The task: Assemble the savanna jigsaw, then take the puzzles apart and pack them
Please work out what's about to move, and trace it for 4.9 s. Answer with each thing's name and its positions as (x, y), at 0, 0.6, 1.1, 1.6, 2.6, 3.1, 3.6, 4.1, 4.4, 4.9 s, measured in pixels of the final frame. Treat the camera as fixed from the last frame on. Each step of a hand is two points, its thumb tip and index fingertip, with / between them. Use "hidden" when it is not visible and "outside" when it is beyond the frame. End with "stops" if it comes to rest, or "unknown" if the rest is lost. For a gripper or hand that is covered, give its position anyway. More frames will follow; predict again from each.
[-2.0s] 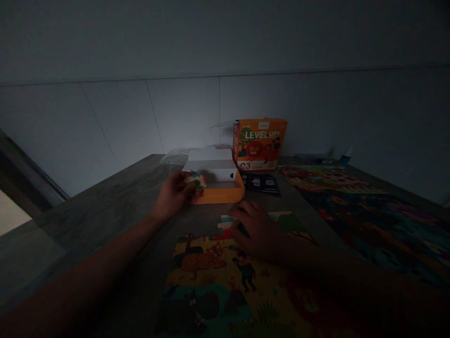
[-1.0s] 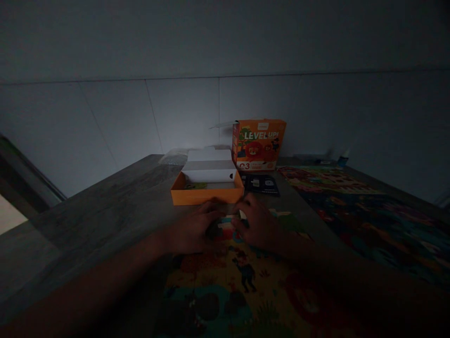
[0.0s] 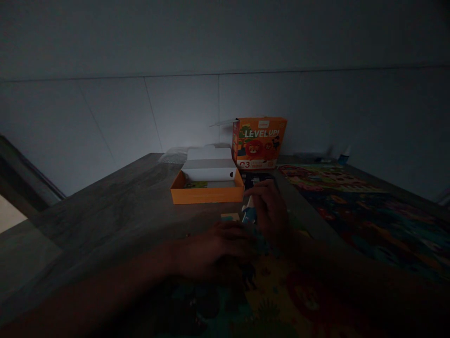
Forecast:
savanna jigsaw puzzle: (250, 296) (250, 296) (250, 296) (250, 296) (250, 296) (247, 291) (247, 287) (237, 274) (237, 281) (237, 281)
blue and cream puzzle pieces: (248, 212) (230, 204) (207, 197) (225, 221) (194, 183) hidden hidden hidden hidden hidden
left hand: (243, 282)/(258, 263) (224, 206)/(230, 201) (215, 197)/(215, 185) (229, 243)/(234, 215) (201, 185)/(194, 174) (225, 214)/(219, 221) (236, 231)/(224, 242) (224, 210)/(214, 219) (227, 223)/(222, 226) (225, 218)/(216, 222)
right hand: (258, 195)/(245, 197) (240, 205)/(234, 195) (232, 224)/(231, 210) (229, 224)/(232, 216) (221, 247)/(235, 237) (229, 227)/(241, 234) (242, 221)/(238, 227) (238, 209)/(242, 221) (240, 215)/(241, 222) (240, 213)/(240, 219)

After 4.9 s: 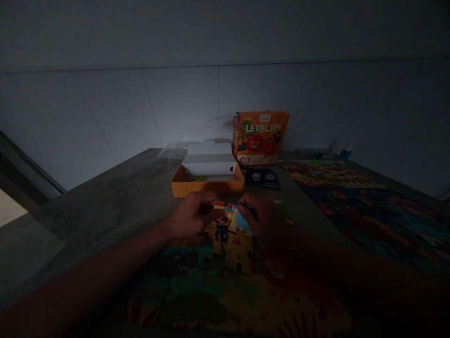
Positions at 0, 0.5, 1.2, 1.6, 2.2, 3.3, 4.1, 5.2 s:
stack of colorful puzzle pieces: (231, 219) (233, 216) (220, 188) (219, 194) (225, 205) (222, 204) (226, 211) (230, 210)
left hand: (225, 213)/(216, 216) (232, 219)/(225, 222) (219, 193)/(214, 194) (216, 197)/(217, 193) (219, 214)/(225, 208) (220, 211)/(225, 200) (225, 214)/(226, 206) (211, 222)/(208, 200)
right hand: (240, 207)/(240, 213) (237, 205)/(238, 203) (225, 255)/(214, 224) (232, 248)/(217, 229) (221, 255)/(233, 228) (230, 237)/(235, 221) (236, 211)/(233, 193) (234, 215)/(233, 209)

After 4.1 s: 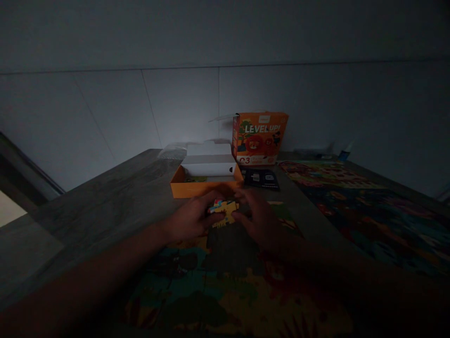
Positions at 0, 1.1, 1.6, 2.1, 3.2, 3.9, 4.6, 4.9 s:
left hand: (224, 215)/(225, 207) (210, 222)/(207, 200) (209, 218)/(202, 201) (209, 203)/(203, 192) (202, 245)/(207, 221) (212, 207)/(226, 204) (207, 213)/(211, 214) (214, 213)/(222, 208)
right hand: (235, 212)/(232, 193) (234, 215)/(232, 210) (234, 216)/(232, 210) (234, 215)/(232, 209) (233, 214)/(234, 212) (229, 222)/(230, 210) (231, 220)/(231, 210) (232, 216)/(228, 202)

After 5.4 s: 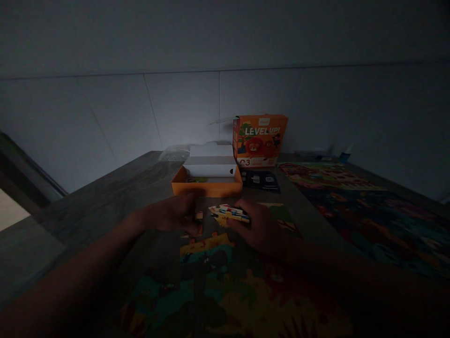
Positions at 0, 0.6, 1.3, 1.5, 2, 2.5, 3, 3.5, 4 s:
stack of colorful puzzle pieces: (229, 215) (232, 213) (228, 225) (229, 224) (233, 211) (233, 210) (230, 216) stops
left hand: (200, 227)/(201, 213) (216, 221)/(214, 213) (214, 247)/(221, 222) (214, 231)/(225, 216) (208, 203)/(210, 203) (208, 201)/(210, 203) (217, 211)/(227, 210) (214, 199)/(208, 206) (168, 302)/(184, 257)
right hand: (230, 220)/(232, 214) (233, 218)/(230, 201) (234, 233)/(228, 215) (230, 227)/(229, 208) (238, 216)/(241, 198) (240, 213)/(242, 197) (231, 224)/(233, 202) (228, 221)/(232, 215) (226, 220)/(227, 211)

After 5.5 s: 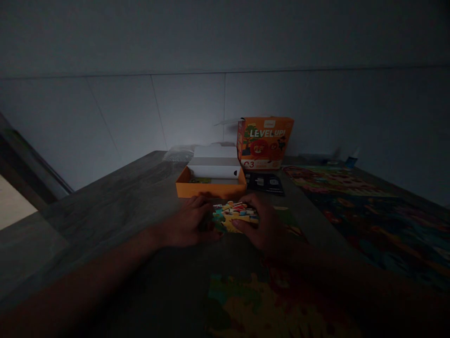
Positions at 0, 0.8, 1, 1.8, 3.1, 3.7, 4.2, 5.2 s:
savanna jigsaw puzzle: (271, 299) (271, 299) (271, 299) (271, 299) (271, 299) (271, 299) (287, 262) (250, 279)
stack of colorful puzzle pieces: (237, 216) (233, 219) (233, 221) (219, 176) stops
bunch of yellow and green puzzle pieces: hidden hidden hidden hidden (214, 241) (229, 244) (240, 229) (226, 196)
left hand: (218, 238)/(221, 212) (221, 231)/(221, 214) (224, 247)/(234, 213) (219, 176)/(220, 170) (212, 254)/(221, 236) (236, 238)/(229, 246) (233, 232)/(237, 225) (217, 201)/(224, 188)
right hand: (237, 219)/(239, 205) (230, 228)/(233, 208) (227, 227)/(231, 207) (244, 203)/(238, 208) (221, 276)/(229, 242) (219, 262)/(235, 243) (261, 224)/(267, 212) (229, 243)/(236, 217)

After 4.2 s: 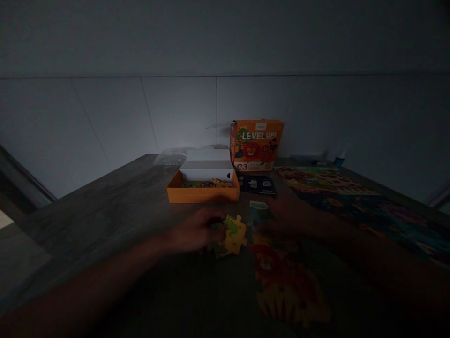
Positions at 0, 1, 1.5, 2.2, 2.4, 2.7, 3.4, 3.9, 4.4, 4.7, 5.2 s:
savanna jigsaw puzzle: (280, 268) (242, 289) (242, 292) (242, 292) (242, 292) (242, 292) (245, 297) (247, 298) (250, 300) stops
bunch of yellow and green puzzle pieces: (233, 235) (218, 201) (225, 205) (231, 218) (233, 223) (221, 205) (222, 211) (221, 215) (222, 217) (223, 218) (230, 224)
left hand: (225, 239)/(230, 230) (210, 206)/(217, 193) (220, 213)/(220, 217) (228, 225)/(227, 226) (242, 236)/(239, 228) (219, 213)/(220, 208) (213, 223)/(225, 211) (213, 226)/(233, 212) (215, 225)/(231, 215) (216, 226)/(232, 214) (217, 236)/(233, 217)
right hand: (254, 228)/(260, 215) (222, 249)/(229, 222) (227, 230)/(233, 214) (237, 213)/(241, 203) (236, 212)/(241, 204) (238, 211)/(236, 204) (221, 252)/(219, 241) (222, 251)/(224, 245) (222, 256)/(227, 251) (223, 246)/(229, 242) (236, 210)/(234, 217)

